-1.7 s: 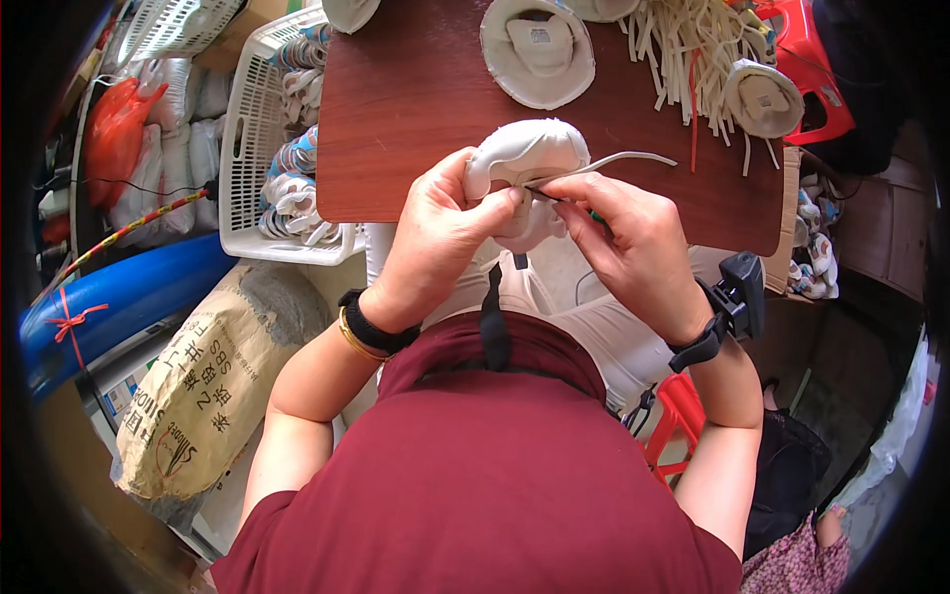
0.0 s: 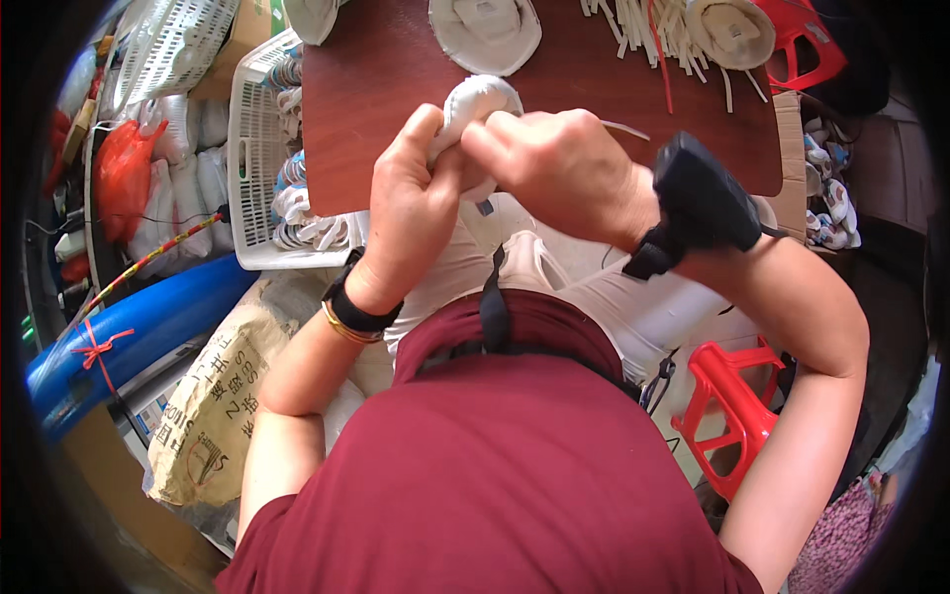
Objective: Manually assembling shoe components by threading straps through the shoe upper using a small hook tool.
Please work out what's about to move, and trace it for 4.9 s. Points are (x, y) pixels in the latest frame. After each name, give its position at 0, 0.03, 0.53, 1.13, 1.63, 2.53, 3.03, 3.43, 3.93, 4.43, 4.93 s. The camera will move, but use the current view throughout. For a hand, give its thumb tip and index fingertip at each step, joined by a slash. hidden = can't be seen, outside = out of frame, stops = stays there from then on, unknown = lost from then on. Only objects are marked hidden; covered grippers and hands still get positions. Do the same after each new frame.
white shoe upper with brown patches: (478, 119) (477, 116) (479, 120) (458, 126) (459, 129) (456, 128) (505, 192) (480, 193) (494, 204) (493, 193) (504, 207)
green-handled hook tool: hidden hidden (491, 147) hidden hidden hidden (543, 150) (548, 183) (539, 192) (551, 188) (568, 180)
white flat strap: (620, 129) (621, 130) (638, 151) hidden hidden hidden hidden hidden hidden hidden (521, 208)
left hand: (462, 151)/(454, 151) (462, 152)/(455, 152) (465, 152)/(461, 148) (450, 152)/(442, 157) (450, 155)/(446, 151) (432, 167)/(430, 156) (479, 234)/(508, 225) (472, 247)/(496, 230) (480, 252)/(500, 240) (497, 244)/(511, 230) (496, 257)/(508, 247)
right hand: (494, 152)/(495, 147) (490, 148)/(493, 144) (506, 169)/(503, 156) (462, 144)/(457, 141) (490, 170)/(491, 156) (477, 169)/(469, 155) (533, 158)/(512, 129) (516, 207)/(517, 197) (518, 216)/(526, 209) (522, 210)/(522, 195) (530, 175)/(526, 186)

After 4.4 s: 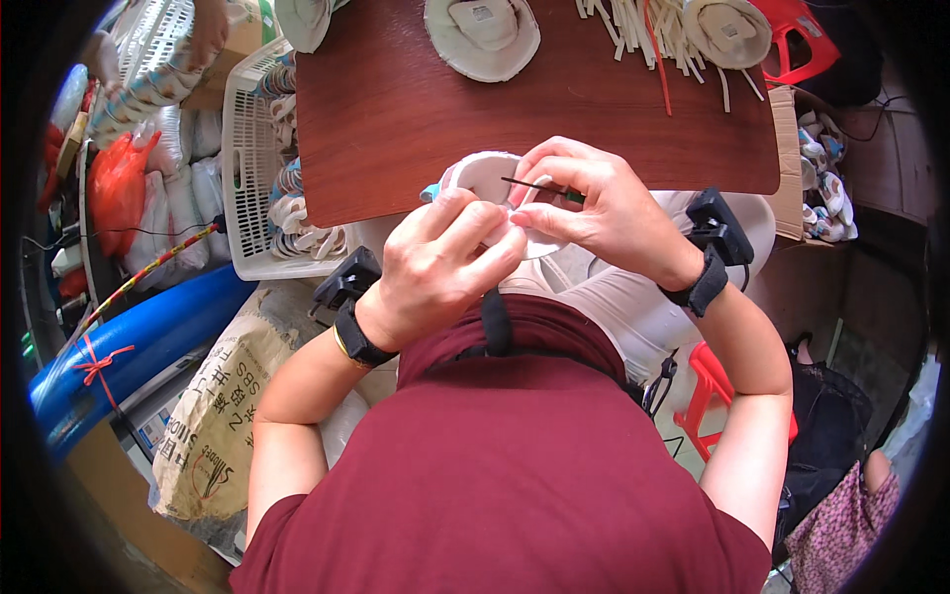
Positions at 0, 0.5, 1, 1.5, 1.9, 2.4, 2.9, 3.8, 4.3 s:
white shoe upper with brown patches: (494, 196) (505, 210) (436, 152) (462, 157) (466, 156) (475, 179) (461, 173) (457, 170) (470, 193)
green-handled hook tool: (552, 190) (569, 181) (553, 248) (538, 224) (547, 217) (536, 200) (537, 199) (546, 205) (558, 166)
white flat strap: hidden (523, 211) (506, 168) (515, 143) (516, 135) (540, 290) (528, 270) (493, 147) (518, 147)
left hand: (499, 247)/(513, 233) (498, 260)/(511, 250) (439, 183)/(436, 170) (441, 189)/(462, 177) (450, 191)/(470, 171) (477, 228)/(471, 195) (470, 219)/(469, 182) (459, 197)/(466, 172) (475, 241)/(478, 203)
right hand: (523, 213)/(523, 198) (531, 177)/(527, 188) (524, 247)/(509, 239) (505, 231)/(479, 189) (509, 211)/(503, 190) (495, 210)/(482, 211) (485, 197)/(497, 200) (502, 201)/(500, 191) (506, 179)/(509, 165)

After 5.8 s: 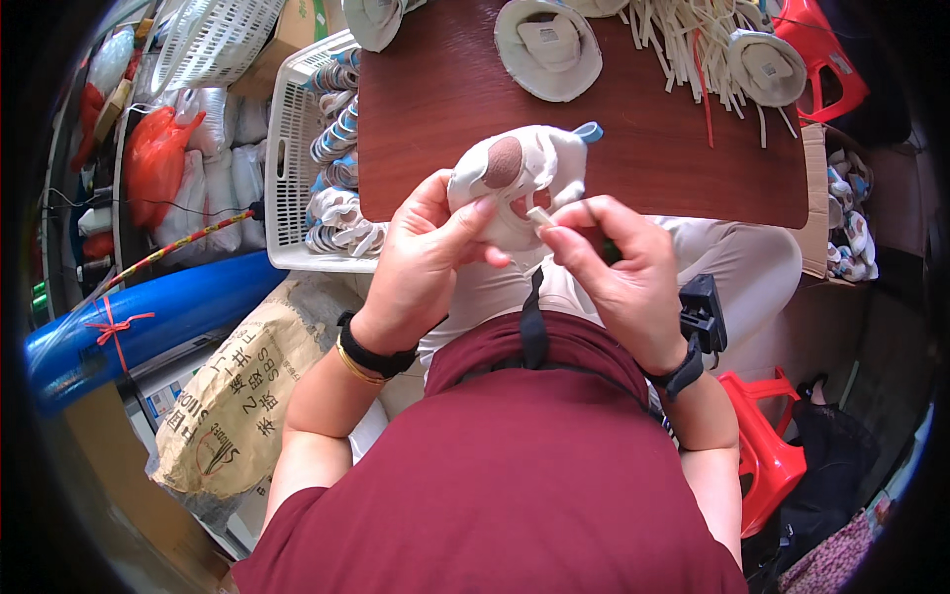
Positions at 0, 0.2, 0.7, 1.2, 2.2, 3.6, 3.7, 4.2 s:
white shoe upper with brown patches: (517, 178) (524, 170) (524, 166) (516, 161) (512, 153) (494, 145) stops
green-handled hook tool: (601, 238) (583, 225) (581, 216) (582, 231) (532, 205) hidden hidden hidden
white flat strap: (540, 218) (533, 213) (530, 206) (543, 218) (526, 191) hidden hidden hidden
left hand: (488, 195)/(498, 175) (495, 193)/(504, 167) (519, 210)/(510, 178) (512, 200)/(503, 167) (506, 198)/(506, 179) (494, 186)/(497, 167) (491, 180)/(497, 161) (493, 180)/(494, 156)
right hand: (551, 237)/(553, 230) (539, 230)/(550, 227) (540, 220)/(541, 207) (570, 223)/(569, 209) (541, 226)/(535, 194) (512, 187)/(512, 175) (507, 191)/(510, 174) (517, 204)/(520, 195)

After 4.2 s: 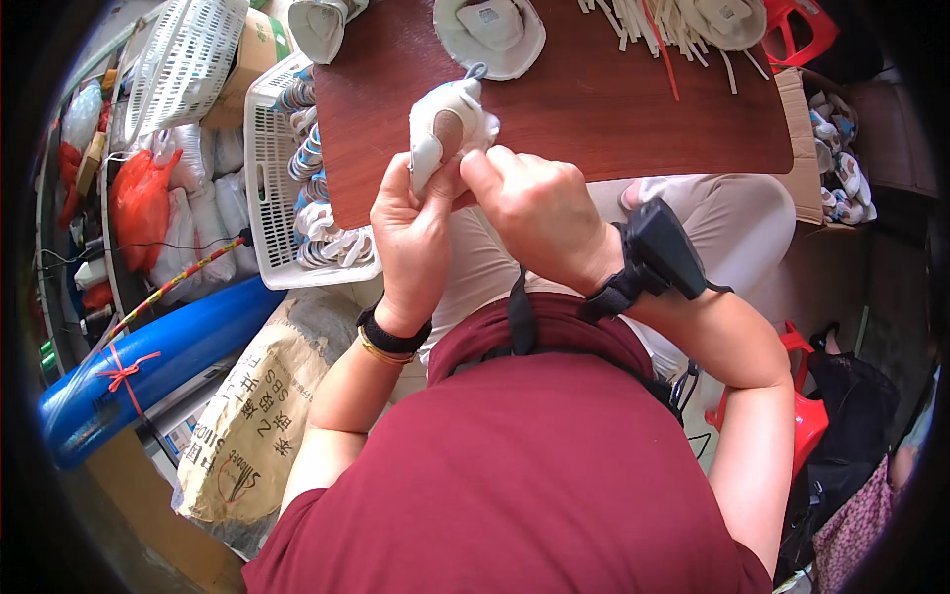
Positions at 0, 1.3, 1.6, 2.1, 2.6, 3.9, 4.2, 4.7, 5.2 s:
white shoe upper with brown patches: (447, 131) (489, 178) (468, 184) (499, 199) (480, 183) stops
green-handled hook tool: hidden (541, 124) (508, 163) (546, 132) (578, 124) (549, 184) (542, 178) stops
white flat strap: hidden hidden hidden (489, 156) (494, 198) (502, 199) (506, 202) (495, 206) (506, 196)
left hand: (452, 169)/(450, 145) (469, 230)/(485, 216) (465, 235)/(487, 220) (456, 208)/(464, 192) (446, 179)/(451, 164) (473, 187)/(485, 166) (484, 196)/(494, 173) (460, 184)/(478, 167) (485, 198)/(485, 167)
right hand: (481, 190)/(483, 180) (501, 138)/(501, 138) (489, 192)/(479, 180) (495, 125)/(494, 136) (532, 103)/(533, 84) (503, 192)/(499, 185) (506, 190)/(499, 176) (501, 190)/(497, 186) (505, 195)/(512, 186)

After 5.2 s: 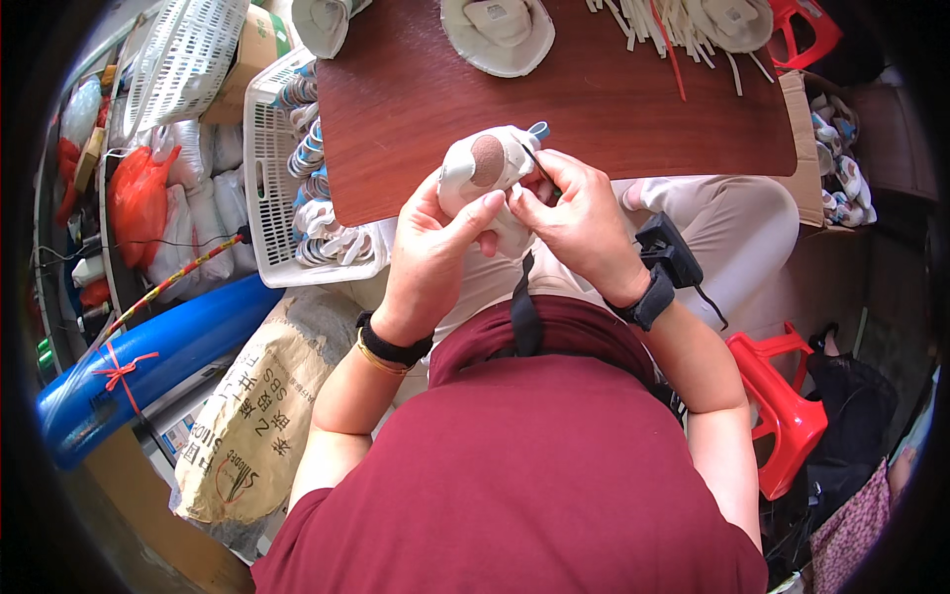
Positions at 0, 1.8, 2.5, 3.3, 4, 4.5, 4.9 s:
white shoe upper with brown patches: (493, 178) (487, 179) (487, 183) (489, 182) (498, 175) (465, 175) (502, 191)
green-handled hook tool: (548, 178) (564, 192) (560, 232) (527, 217) (516, 202) (539, 191) (559, 181)
white flat strap: (512, 195) (508, 202) (509, 221) (510, 215) (491, 205) (479, 198) (516, 222)
left hand: (492, 196)/(492, 164) (499, 196)/(492, 166) (493, 206)/(483, 172) (493, 210)/(485, 177) (494, 207)/(492, 186) (450, 189)/(449, 157) (488, 202)/(500, 168)
right hand: (511, 193)/(518, 184) (522, 194)/(535, 195) (543, 230)/(542, 223) (534, 213)/(516, 226) (524, 212)/(512, 222) (565, 221)/(568, 212) (530, 202)/(521, 180)

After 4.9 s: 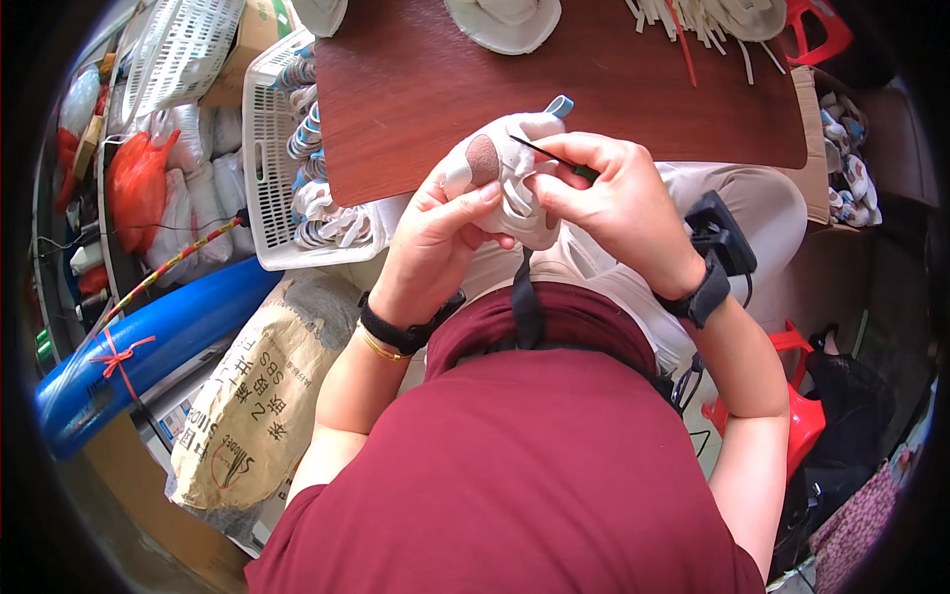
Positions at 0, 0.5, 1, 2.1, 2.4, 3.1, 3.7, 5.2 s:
white shoe upper with brown patches: (505, 171) (513, 177) (515, 180) (502, 180) (505, 174) (510, 116) (471, 113) (465, 124)
green-handled hook tool: (564, 162) (566, 152) (569, 154) (564, 178) (569, 173) (548, 192) (499, 196) (499, 156)
white flat strap: (518, 203) (532, 203) (535, 205) (510, 200) (507, 194) (519, 148) (470, 146) (492, 132)
left hand: (490, 182)/(503, 147) (506, 191)/(517, 153) (507, 200)/(511, 156) (477, 180)/(498, 151) (480, 168)/(501, 139) (483, 186)/(487, 158) (432, 162)/(428, 147) (461, 168)/(457, 141)
right hand: (534, 183)/(524, 160) (544, 180)/(538, 165) (544, 176)/(546, 180) (547, 184)/(532, 171) (543, 195)/(531, 187) (518, 181)/(540, 173) (483, 185)/(493, 159) (521, 158)/(510, 172)

